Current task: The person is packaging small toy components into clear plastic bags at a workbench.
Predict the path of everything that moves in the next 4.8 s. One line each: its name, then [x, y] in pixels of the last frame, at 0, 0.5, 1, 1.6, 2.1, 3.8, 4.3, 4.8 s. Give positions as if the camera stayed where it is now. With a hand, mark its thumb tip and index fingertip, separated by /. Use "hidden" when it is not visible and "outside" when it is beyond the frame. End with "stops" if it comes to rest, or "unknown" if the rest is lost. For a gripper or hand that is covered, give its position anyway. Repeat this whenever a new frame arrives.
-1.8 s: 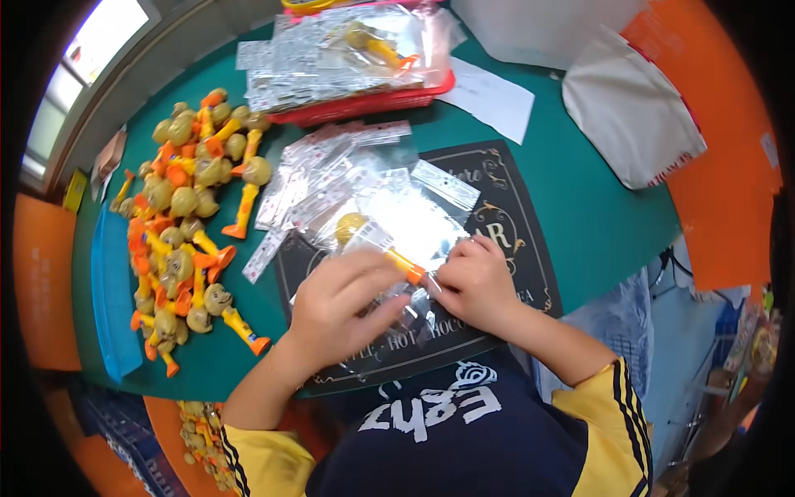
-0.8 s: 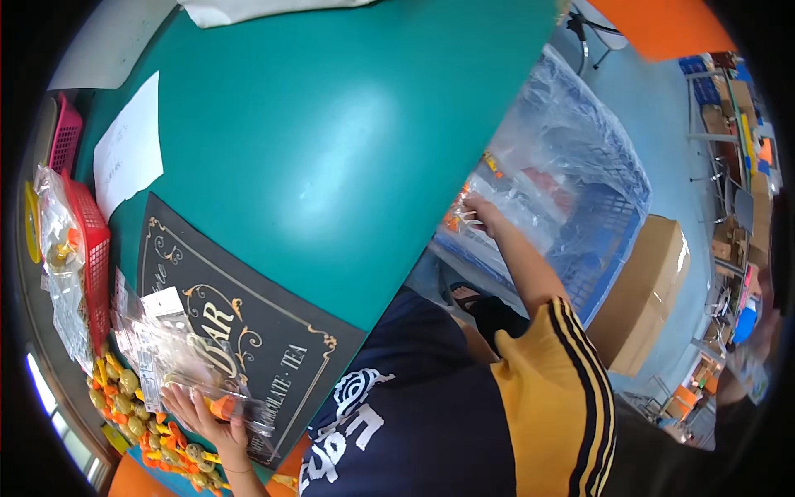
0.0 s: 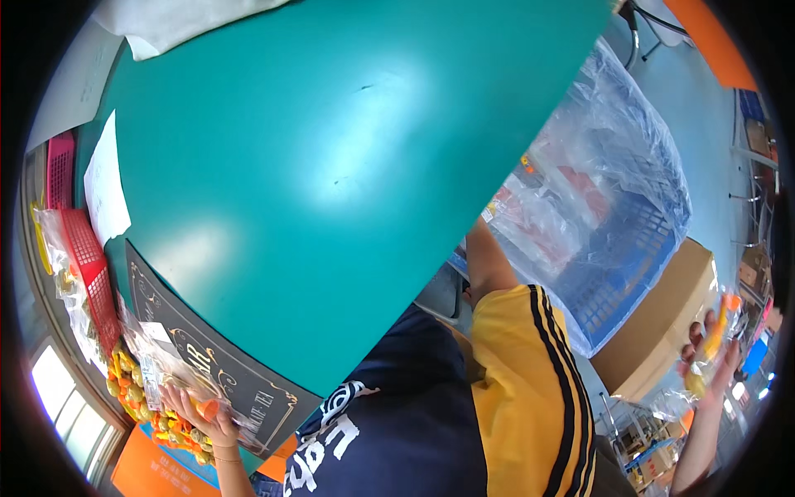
yellow toy figure in clear bag: [193, 401] [192, 390] [187, 411] [187, 409] hidden [187, 411] [190, 435] [189, 439]
yellow toy figure in clear bag: hidden [520, 149] [707, 284] [251, 275] [259, 267] [312, 53] stops
left hand: [219, 413]/[180, 389] [215, 400]/[179, 374] [226, 397]/[192, 374] [228, 395]/[194, 372] unknown
right hand: [444, 190]/[456, 178] [505, 176]/[508, 170] [662, 248]/[663, 222] [402, 327]/[362, 340] [403, 309]/[348, 307] [237, 474]/[207, 479] [249, 412]/[232, 399] [283, 399]/[253, 362]

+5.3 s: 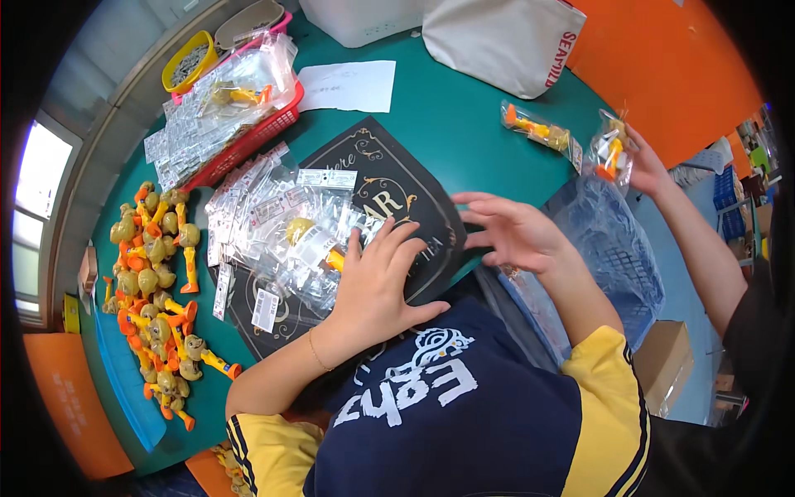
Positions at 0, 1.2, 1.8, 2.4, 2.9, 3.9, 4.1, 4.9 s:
yellow toy figure in clear bag: [317, 246] [317, 246] [317, 246] [317, 246] [288, 234] [276, 253] [272, 267] [309, 221]
black printed mat: [354, 236] [322, 230] [343, 239] [339, 257] stops
clear plastic bag with header: hidden [381, 190] [525, 173] hidden hidden hidden hidden hidden
left hand: [436, 305]/[420, 246] [310, 241]/[323, 212] [422, 279]/[409, 271] [365, 325]/[350, 320] [342, 301]/[322, 313] [349, 297]/[340, 301] [349, 298]/[339, 302] [346, 307]/[334, 298]
right hand: [476, 200]/[452, 196] [376, 201]/[378, 199] [556, 129]/[542, 114] [570, 146]/[554, 148] [362, 292]/[355, 270] [328, 270]/[330, 245] [325, 270]/[316, 244] [380, 273]/[365, 257]

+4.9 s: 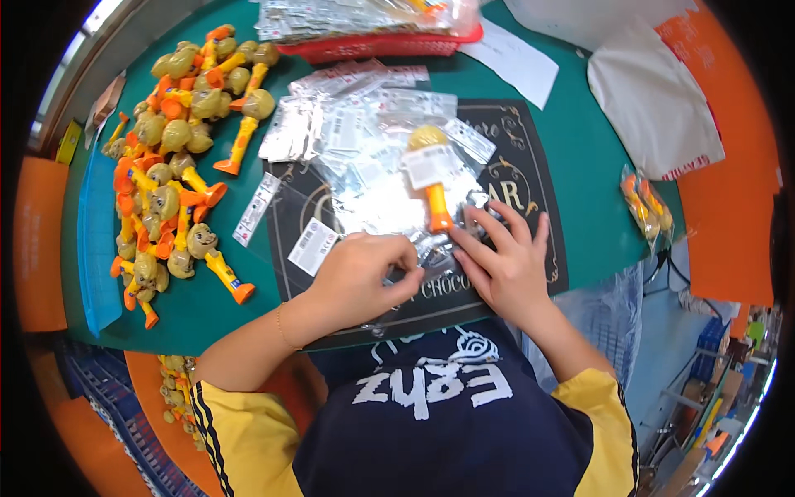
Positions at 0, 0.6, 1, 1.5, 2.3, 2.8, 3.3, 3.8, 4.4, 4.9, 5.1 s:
yellow toy figure in clear bag: [431, 171] [430, 169] [425, 165] [433, 170] [427, 172] [460, 186] [462, 195] [466, 189] [463, 198] [464, 213] [465, 213]
left hand: [417, 279]/[411, 265] [410, 269]/[411, 233] [406, 261]/[411, 223] [407, 264]/[413, 227] [402, 258]/[409, 238] [403, 262]/[408, 227] [395, 284]/[418, 267] [407, 282]/[420, 275] [412, 294]/[421, 283] [412, 304]/[418, 298] [409, 303]/[417, 295]
right hand: [462, 259]/[457, 237] [433, 282]/[429, 267] [429, 281]/[418, 269] [455, 289]/[453, 275] [462, 303]/[459, 297] [551, 355]/[554, 353] [484, 299]/[464, 285] [480, 300]/[465, 284] [473, 302]/[456, 295] [481, 306]/[476, 303] [482, 304]/[480, 303]

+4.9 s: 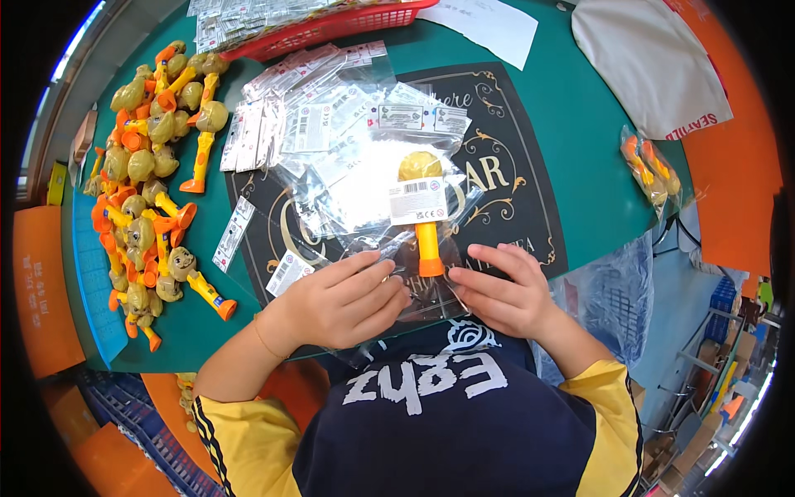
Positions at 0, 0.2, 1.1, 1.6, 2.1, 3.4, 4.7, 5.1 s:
yellow toy figure in clear bag: [424, 205] [425, 206] [434, 202] [443, 201] [442, 194] [433, 211] [435, 217] [478, 190]
left hand: [393, 300]/[397, 294] [390, 299]/[396, 292] [376, 286]/[374, 279] [382, 276]/[385, 276] [382, 267]/[388, 271] [382, 270]/[371, 286] [391, 275]/[397, 270] [390, 285]/[404, 285]
right hand: [471, 294]/[464, 292] [471, 292]/[468, 292] [465, 283]/[476, 277] [471, 274]/[473, 272] [468, 264]/[461, 267] [449, 284]/[446, 279] [471, 265]/[456, 254] [510, 234]/[502, 234]

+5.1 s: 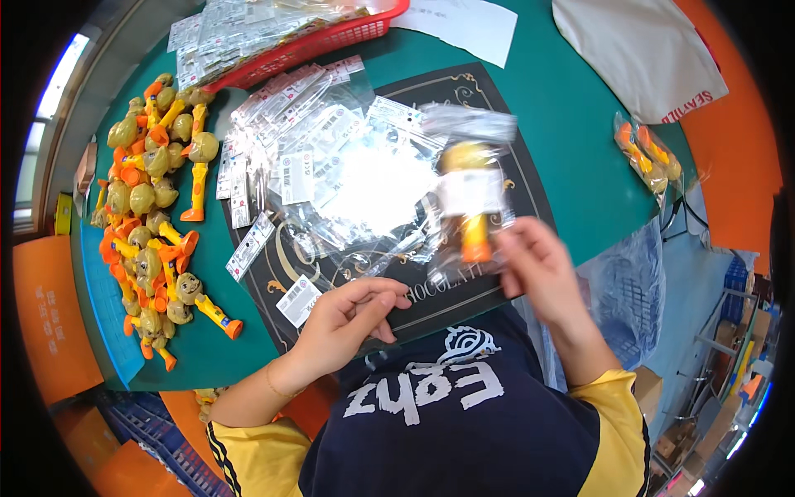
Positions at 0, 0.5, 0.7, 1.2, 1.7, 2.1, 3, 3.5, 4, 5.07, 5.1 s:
yellow toy figure in clear bag: [471, 195] [590, 142] stops
clear plastic bag with barcode label: [298, 298] [303, 289] [312, 293] [300, 279] [306, 282] [308, 275] [309, 278] [308, 281] [131, 358] [277, 213] [274, 211]
yellow toy figure with orange base: [206, 306] [206, 306] [206, 306] [209, 297] [338, 181] [374, 188] [408, 216] [283, 217] [286, 176] [369, 247] [366, 249]
left hand: [386, 297]/[401, 296] [366, 361]/[352, 337] [358, 358]/[354, 341] [370, 344]/[365, 334] [379, 318]/[366, 311] [381, 326]/[356, 320] [361, 318]/[353, 318] [350, 337]/[339, 339] [132, 429]/[125, 410] [327, 257]/[322, 252] [325, 257]/[320, 252]
right hand: [504, 238]/[497, 238] [582, 178]/[589, 160] [467, 205]/[460, 194] [248, 338]/[226, 313] [398, 167]/[379, 161] [423, 216]/[404, 178] [449, 231]/[430, 209] [320, 222]/[300, 192] [311, 184]/[301, 166] [419, 253]/[393, 225] [416, 255]/[390, 227]

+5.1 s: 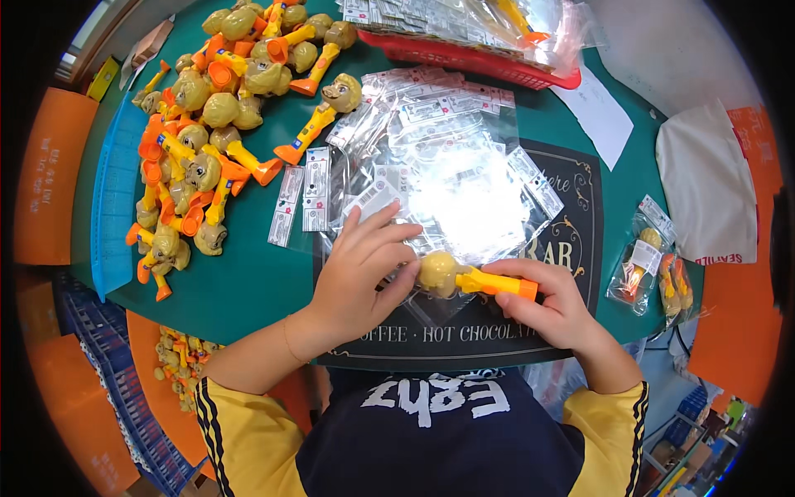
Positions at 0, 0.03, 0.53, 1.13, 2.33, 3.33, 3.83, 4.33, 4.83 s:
clear plastic bag with barcode label: [376, 203] [375, 199] [377, 200] [393, 187] [382, 203] [373, 231] [382, 228] stops
yellow toy figure with orange base: [473, 281] [470, 282] [448, 269] [450, 245] [390, 217] [389, 245] [404, 245] [412, 229] [394, 218]
left hand: [409, 267]/[410, 261] [409, 267]/[409, 261] [416, 278]/[418, 273] [401, 275]/[419, 271] [425, 309]/[441, 306] [383, 221]/[384, 190] [401, 224]/[399, 173] [406, 242]/[408, 193] [416, 267]/[435, 221]
right hand: [502, 300]/[488, 266] [500, 301]/[484, 267] [470, 301]/[453, 236] [461, 279]/[440, 234] [456, 261]/[452, 226] [457, 299]/[468, 288] [435, 277]/[438, 247] [433, 270]/[439, 238] [443, 270]/[443, 238]

